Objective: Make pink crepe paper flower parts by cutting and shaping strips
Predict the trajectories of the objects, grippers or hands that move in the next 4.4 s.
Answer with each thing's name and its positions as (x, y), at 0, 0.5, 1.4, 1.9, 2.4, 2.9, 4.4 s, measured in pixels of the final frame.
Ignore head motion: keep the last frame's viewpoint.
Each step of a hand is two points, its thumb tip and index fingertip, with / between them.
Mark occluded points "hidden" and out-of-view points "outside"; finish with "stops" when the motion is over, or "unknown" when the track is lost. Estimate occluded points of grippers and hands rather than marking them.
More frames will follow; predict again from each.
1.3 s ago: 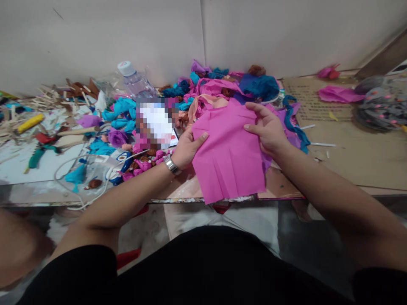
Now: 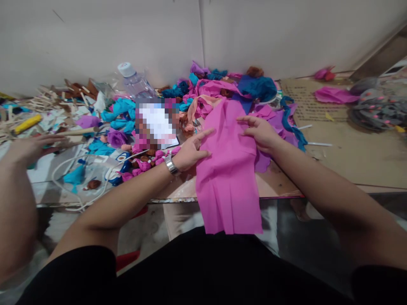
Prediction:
pink crepe paper sheet: (229, 165) (237, 165) (251, 155) (248, 148) (226, 142) (221, 141) (224, 143)
left hand: (214, 155)/(217, 129) (216, 150)/(216, 125) (211, 131)/(205, 127) (217, 105)/(213, 105) (204, 92)/(199, 96) (205, 95)/(199, 95) (205, 204)/(215, 204)
right hand: (240, 135)/(237, 121) (242, 144)/(229, 116) (244, 132)/(236, 108) (244, 113)/(239, 77) (237, 110)/(237, 83) (233, 114)/(234, 92) (249, 177)/(243, 163)

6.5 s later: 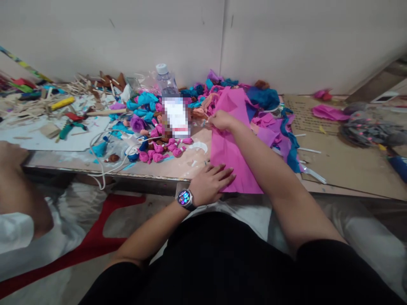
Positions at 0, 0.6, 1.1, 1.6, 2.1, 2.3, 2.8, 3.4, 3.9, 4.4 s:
pink crepe paper sheet: (229, 146) (230, 144) (231, 138) (234, 139) (234, 139) (235, 139) (234, 139) (234, 139) (233, 139) (229, 142)
small pink-handled snips: (202, 120) (206, 112) (262, 172) (243, 211) (241, 214) (243, 215) (240, 217) (239, 219) (246, 216) (276, 196)
left hand: (224, 191)/(236, 175) (226, 190)/(236, 175) (224, 190)/(234, 174) (218, 188)/(232, 172) (220, 189)/(229, 172) (220, 190)/(229, 172) (219, 188)/(231, 180) (216, 189)/(227, 185) (209, 188)/(218, 185) (198, 188)/(209, 186)

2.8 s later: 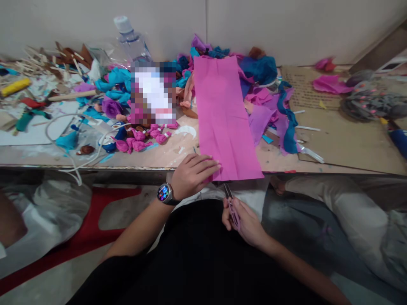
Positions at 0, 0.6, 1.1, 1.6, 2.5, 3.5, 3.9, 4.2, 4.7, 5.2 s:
pink crepe paper sheet: (224, 119) (224, 118) (222, 119) (218, 122) (211, 130) (211, 129) (208, 127) stops
small pink-handled snips: (231, 205) (230, 208) (238, 204) (270, 180) (258, 158) stops
left hand: (209, 175)/(222, 166) (206, 177)/(217, 172) (199, 176)/(208, 172) (187, 177)/(197, 174) (176, 184)/(181, 177) (195, 177)/(191, 171) (195, 175)/(200, 171) (199, 175)/(204, 170) (202, 178)/(207, 173) (201, 179)/(208, 174)
right hand: (233, 197)/(224, 207) (230, 199)/(222, 205) (233, 197)/(230, 205) (261, 182)/(259, 173) (236, 192)/(237, 175) (206, 192)/(204, 193) (198, 177)/(197, 176) (200, 173)/(203, 173) (203, 171)/(207, 171) (202, 172)/(207, 171)

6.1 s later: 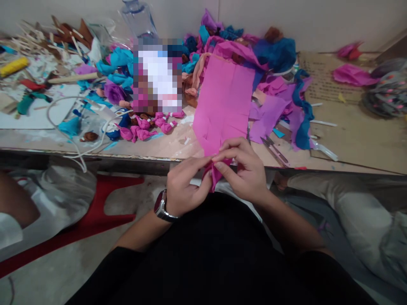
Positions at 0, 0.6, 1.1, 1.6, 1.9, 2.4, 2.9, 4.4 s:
pink crepe paper sheet: (222, 114) (226, 115) (226, 114) (227, 113) (225, 116) (222, 123) (225, 121) (224, 141)
left hand: (209, 174)/(216, 160) (203, 187)/(211, 168) (235, 186)/(228, 159) (227, 169)/(235, 157) (224, 168)/(232, 155) (222, 175)/(232, 165) (207, 163)/(218, 163) (193, 197)/(200, 198)
right hand: (216, 162)/(214, 160) (233, 167)/(232, 165) (233, 162)/(231, 162) (249, 154)/(247, 152) (252, 154)/(251, 151) (259, 152)/(255, 150) (261, 151)/(257, 147) (237, 202)/(236, 206)

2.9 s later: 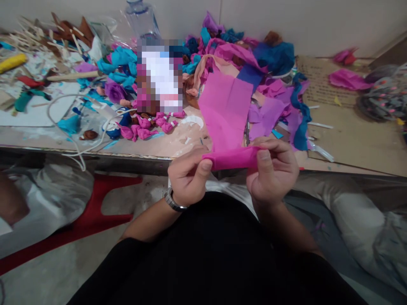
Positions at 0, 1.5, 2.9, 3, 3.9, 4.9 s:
pink crepe paper sheet: (227, 121) (225, 140) (222, 128) (223, 128) (219, 156) (176, 165)
left hand: (209, 162)/(220, 161) (195, 195)/(200, 197) (206, 177)/(205, 178) (203, 175)/(202, 176) (137, 214)/(148, 208) unknown
right hand: (261, 150)/(258, 147) (237, 201)/(236, 205) (212, 180)/(216, 178) (211, 185)/(216, 176) (228, 169)/(215, 166) (248, 157)/(246, 148)

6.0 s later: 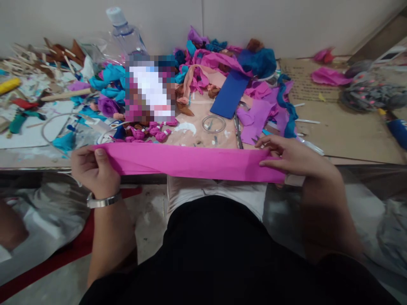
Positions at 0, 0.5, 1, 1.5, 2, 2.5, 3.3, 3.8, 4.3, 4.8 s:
pink crepe paper sheet: (191, 162) (193, 163) (191, 164) (185, 165) (183, 162) (183, 150) (184, 149) (190, 144) (192, 148) (193, 146)
left hand: (100, 149)/(98, 149) (101, 150)/(98, 150) (100, 150)/(98, 149) (94, 152)/(93, 154) (94, 150)/(93, 151) (84, 142)/(82, 145) (82, 143)/(79, 146) (100, 140)/(96, 139) (121, 142)/(115, 139) (120, 142)/(114, 138)
right hand: (259, 162)/(256, 149) (262, 163)/(260, 150) (263, 165)/(262, 155) (260, 169)/(264, 165) (264, 164)/(263, 166) (274, 141)/(274, 139) (275, 138)/(285, 128) (270, 130)/(273, 122) (255, 135)/(255, 129) (257, 130)/(255, 126)

